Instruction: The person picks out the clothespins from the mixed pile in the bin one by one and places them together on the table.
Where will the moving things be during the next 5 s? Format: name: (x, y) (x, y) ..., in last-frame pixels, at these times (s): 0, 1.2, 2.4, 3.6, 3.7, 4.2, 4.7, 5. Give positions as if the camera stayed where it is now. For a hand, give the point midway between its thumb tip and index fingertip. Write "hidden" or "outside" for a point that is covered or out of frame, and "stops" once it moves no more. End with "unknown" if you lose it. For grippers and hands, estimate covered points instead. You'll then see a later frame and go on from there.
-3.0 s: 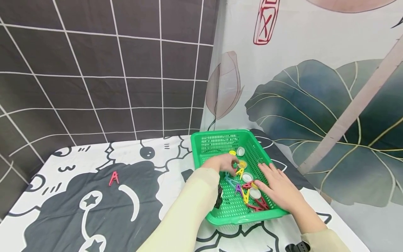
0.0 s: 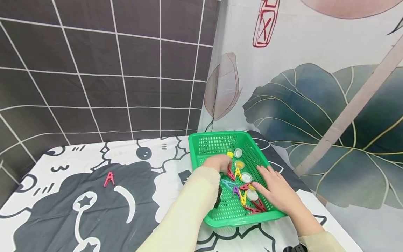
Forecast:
red clothespin: (230, 173) (242, 150) (195, 135) (147, 151) (145, 153) (131, 164) (130, 171) (130, 173)
left hand: (230, 173) (241, 152) (195, 139) (151, 155) (147, 157) (135, 168) (133, 175) (132, 177)

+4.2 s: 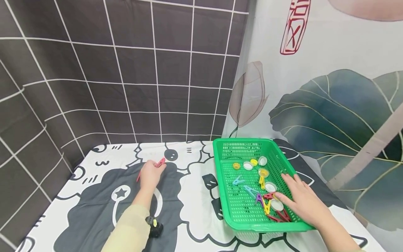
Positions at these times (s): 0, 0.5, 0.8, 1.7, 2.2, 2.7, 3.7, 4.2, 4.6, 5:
red clothespin: (161, 162) (159, 169) (159, 170) stops
left hand: (163, 167) (161, 174) (160, 175) (168, 169) (188, 151) (206, 147) (238, 149) (244, 142) (248, 147) (253, 152)

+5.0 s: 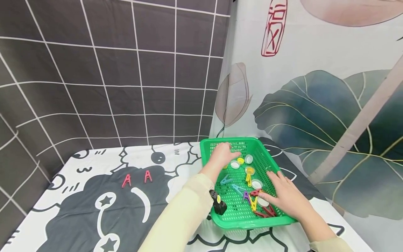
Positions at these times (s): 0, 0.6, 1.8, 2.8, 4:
light blue clothespin: (225, 180) (225, 180) hidden hidden (238, 147)
left hand: (239, 151) (238, 170) (233, 184) (238, 182) (244, 150)

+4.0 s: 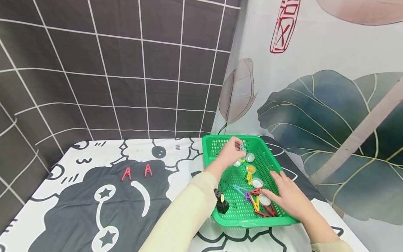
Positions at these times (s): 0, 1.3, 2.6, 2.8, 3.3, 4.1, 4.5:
light blue clothespin: (242, 146) (204, 136) (167, 163) (167, 164) (166, 168) stops
left hand: (247, 149) (209, 136) (171, 163) (170, 164) (169, 167) (172, 160) (186, 144)

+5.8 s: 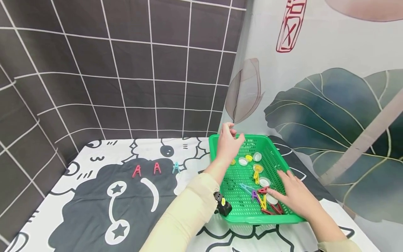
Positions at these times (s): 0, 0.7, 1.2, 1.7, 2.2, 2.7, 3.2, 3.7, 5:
light blue clothespin: (246, 188) (246, 188) (246, 188) (246, 188) (246, 188) (250, 186) (250, 183) (249, 181) (256, 146)
left hand: (242, 130) (247, 134) (255, 149) (256, 175) (252, 182) (253, 186) (251, 187) (252, 182) (260, 147)

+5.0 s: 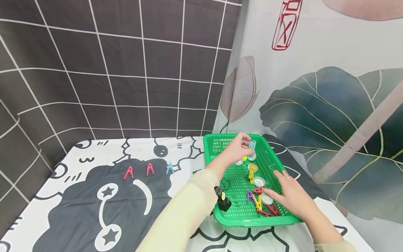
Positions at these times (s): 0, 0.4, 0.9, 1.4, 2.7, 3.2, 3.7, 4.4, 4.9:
light blue clothespin: (252, 146) (242, 137) (215, 133) (203, 133) (186, 155) (184, 159) (182, 158) (155, 159) (130, 169)
left hand: (256, 147) (246, 137) (220, 131) (207, 132) (189, 156) (187, 159) (185, 159) (158, 161) (132, 170)

